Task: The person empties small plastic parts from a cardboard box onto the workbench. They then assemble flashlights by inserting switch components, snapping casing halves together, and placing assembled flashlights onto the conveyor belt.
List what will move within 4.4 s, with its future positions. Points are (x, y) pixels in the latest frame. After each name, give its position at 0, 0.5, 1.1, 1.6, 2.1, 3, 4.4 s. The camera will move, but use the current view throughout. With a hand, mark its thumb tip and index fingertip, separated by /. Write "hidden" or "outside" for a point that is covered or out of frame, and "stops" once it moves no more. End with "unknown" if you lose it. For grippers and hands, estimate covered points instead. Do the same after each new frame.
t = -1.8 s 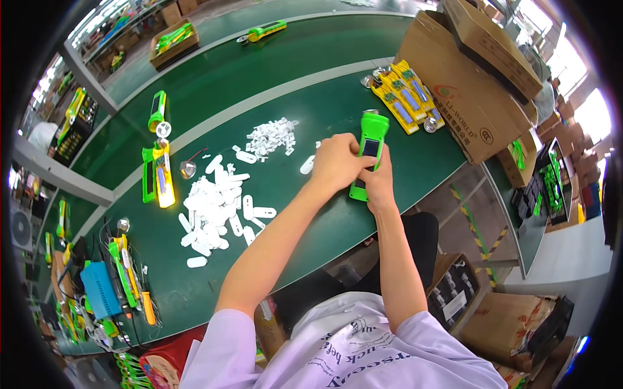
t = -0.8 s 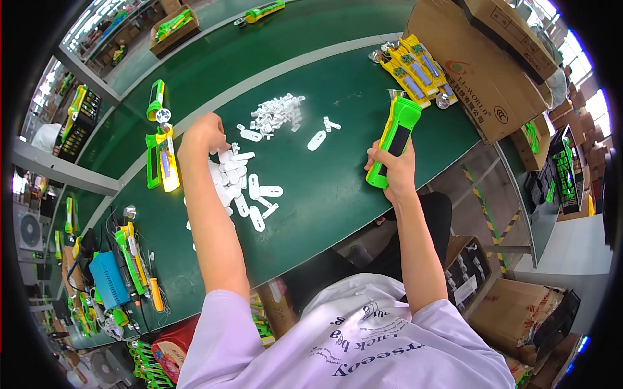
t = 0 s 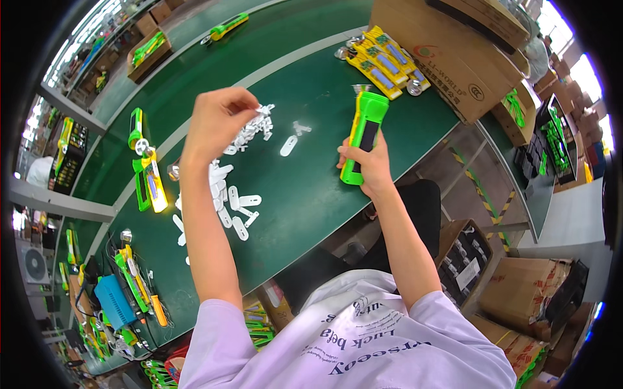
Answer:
green and yellow flashlight: (364, 137) (359, 133) (361, 142) (358, 147) (357, 146) (354, 152) (345, 144)
white oval plastic switch cover: (261, 109) (306, 173) (317, 161) (346, 134) (351, 131) (348, 150) hidden
left hand: (254, 117)/(252, 113) (291, 184)/(296, 163) (305, 166)/(312, 154) (345, 145)/(341, 128) (346, 141)/(343, 135) (350, 131)/(342, 143) (354, 134)/(343, 132)
right hand: (341, 151)/(355, 128) (339, 148)/(352, 121) (341, 162)/(348, 134) (339, 168)/(345, 131) (341, 168)/(345, 129) (346, 177)/(340, 143) (328, 174)/(345, 141)

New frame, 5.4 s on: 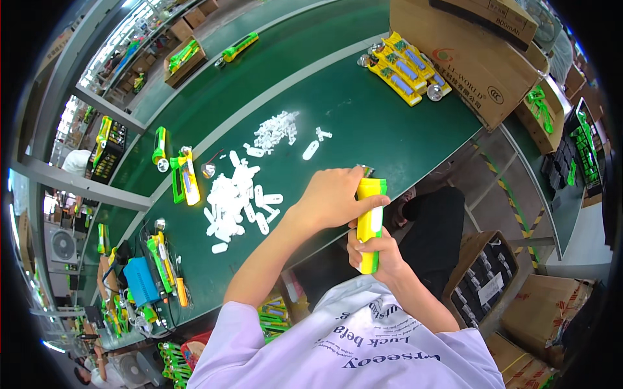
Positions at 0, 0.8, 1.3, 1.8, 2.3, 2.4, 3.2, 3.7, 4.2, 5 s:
green and yellow flashlight: (370, 224) (385, 239) (397, 242) (397, 251) (396, 248) (397, 250) (385, 248) stops
white oval plastic switch cover: (377, 219) (397, 232) (410, 239) (408, 251) (408, 251) (409, 251) (395, 248) (393, 244) stops
left hand: (379, 199)/(359, 182) (277, 153)/(273, 151) (385, 245)/(388, 239) (390, 251)/(390, 245) (388, 246)/(378, 223) (387, 248)/(383, 218) (382, 243)/(383, 212) (377, 229)/(386, 216) (374, 227)/(382, 214) (376, 226)/(381, 215)
right hand: (353, 245)/(349, 225) (387, 256)/(371, 248) (400, 269)/(380, 258) (393, 281)/(376, 268) (385, 280)/(369, 263) (387, 279)/(372, 260) (376, 274)/(367, 260) (373, 264)/(369, 253) (372, 266)/(364, 253) (376, 263)/(366, 259)

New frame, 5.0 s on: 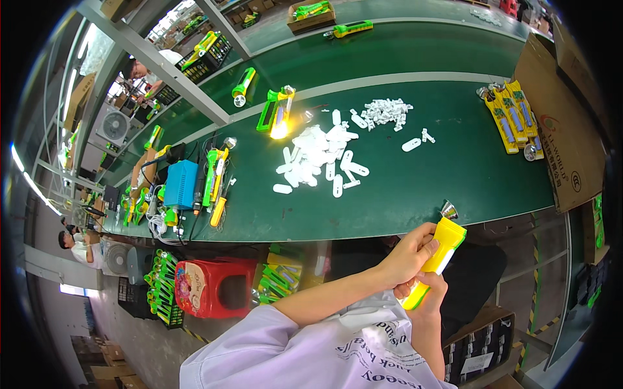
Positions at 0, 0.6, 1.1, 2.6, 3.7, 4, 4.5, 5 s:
green and yellow flashlight: (434, 261) (434, 261) (434, 261) (395, 198) (299, 52) (294, 60) (281, 65) (281, 65)
green and yellow flashlight: (352, 28) (352, 28) (352, 28) (352, 28) (352, 28) (352, 28) (337, 33) (371, 40)
white oval plastic switch cover: (445, 261) (445, 260) (444, 260) (396, 188) hidden hidden hidden hidden
left hand: (439, 240)/(445, 233) (440, 238)/(447, 231) (439, 238)/(444, 233) (396, 229)/(391, 194) (301, 54)/(298, 65) (300, 64)/(288, 74) (334, 41)/(326, 32) (355, 53)/(352, 41)
right hand: (421, 274)/(414, 267) (422, 273)/(416, 266) (424, 273)/(415, 272) (441, 186)/(426, 165) (469, 200)/(476, 179) stops

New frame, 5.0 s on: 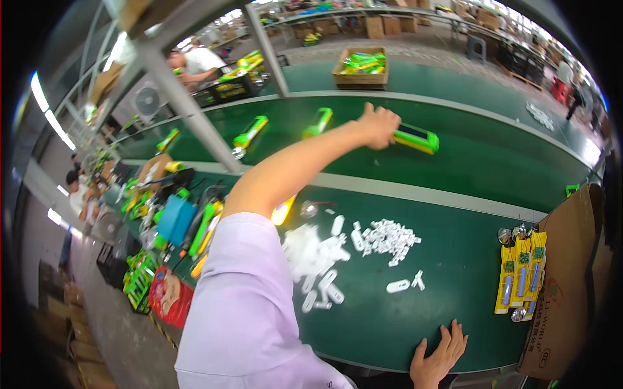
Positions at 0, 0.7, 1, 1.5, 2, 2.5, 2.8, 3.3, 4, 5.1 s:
green and yellow flashlight: (407, 136) outside outside (344, 376) (341, 367) (342, 376) (339, 378) (349, 375) (356, 369) (359, 376)
left hand: (385, 142)/(387, 125) outside/(347, 387) (338, 376)/(363, 378) outside/(334, 368) (327, 383)/(332, 350) (323, 387)/(328, 357) outside/(325, 360) (336, 388)/(340, 360) outside/(350, 355) (327, 374)/(355, 376)
right hand: (427, 344)/(443, 329) (383, 383)/(342, 384) (374, 376)/(347, 372) (367, 358)/(353, 347) (369, 348)/(348, 342) (377, 359)/(351, 344) (376, 359)/(351, 346) (377, 360)/(357, 355) (381, 360)/(366, 350) (337, 380)/(364, 365)

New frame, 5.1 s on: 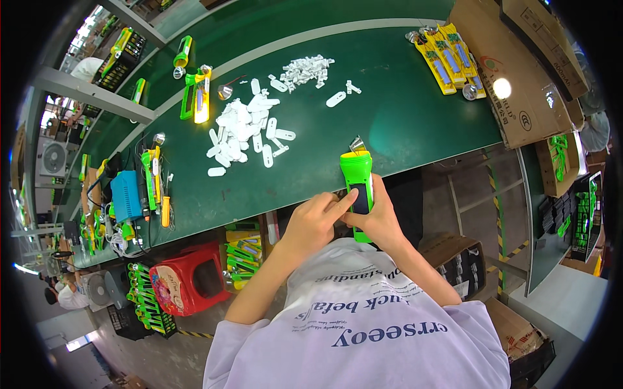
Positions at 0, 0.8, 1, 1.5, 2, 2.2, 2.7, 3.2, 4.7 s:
green and yellow flashlight: (359, 194) (374, 195) (375, 193) (362, 194) (359, 193) (358, 193) (345, 195) (357, 201) (356, 211)
white oval plastic switch cover: hidden hidden (253, 156) (260, 182) (266, 156) (290, 181) (314, 183) (337, 194) (327, 221)
left hand: (330, 215)/(355, 193) (242, 147)/(234, 148) (249, 159)/(245, 160) (258, 189)/(256, 174) (265, 183)/(265, 169) (290, 189)/(287, 175) (321, 196)/(312, 176) (337, 202)/(329, 184) (326, 226)/(334, 207)
right hand: (343, 213)/(357, 184) (353, 208)/(364, 185) (355, 207)/(365, 184) (347, 213)/(353, 189) (348, 210)/(351, 181) (345, 211)/(348, 180) (333, 223)/(333, 197) (344, 230)/(340, 197) (356, 238)/(335, 196)

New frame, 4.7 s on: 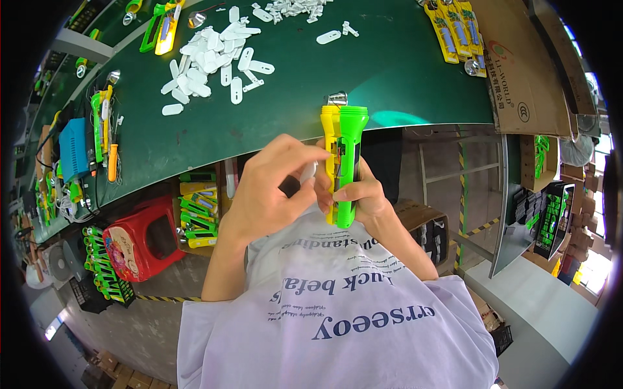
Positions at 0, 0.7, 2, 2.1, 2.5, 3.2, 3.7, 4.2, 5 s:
green and yellow flashlight: (343, 165) (341, 167) (341, 168) (340, 169) (336, 170) (342, 162) (321, 161) (321, 131) (311, 164)
white oval plastic switch cover: (308, 174) (304, 172) (299, 183) (305, 190) (317, 175) (328, 158) (304, 157) hidden hidden
left hand: (305, 180)/(318, 157) (301, 188)/(329, 165) (293, 194)/(323, 177) (298, 191)/(316, 172) (316, 180)/(318, 156) (323, 174)/(324, 156) (321, 170)/(308, 160) (324, 134)/(311, 130) (323, 184)/(312, 124)
right hand: (341, 198)/(316, 145) (341, 205)/(315, 148) (337, 204)/(317, 155) (334, 204)/(317, 155) (325, 206)/(314, 157) (325, 196)/(322, 147) (309, 196)/(313, 145) (310, 165)/(318, 135) (300, 198)/(313, 163)

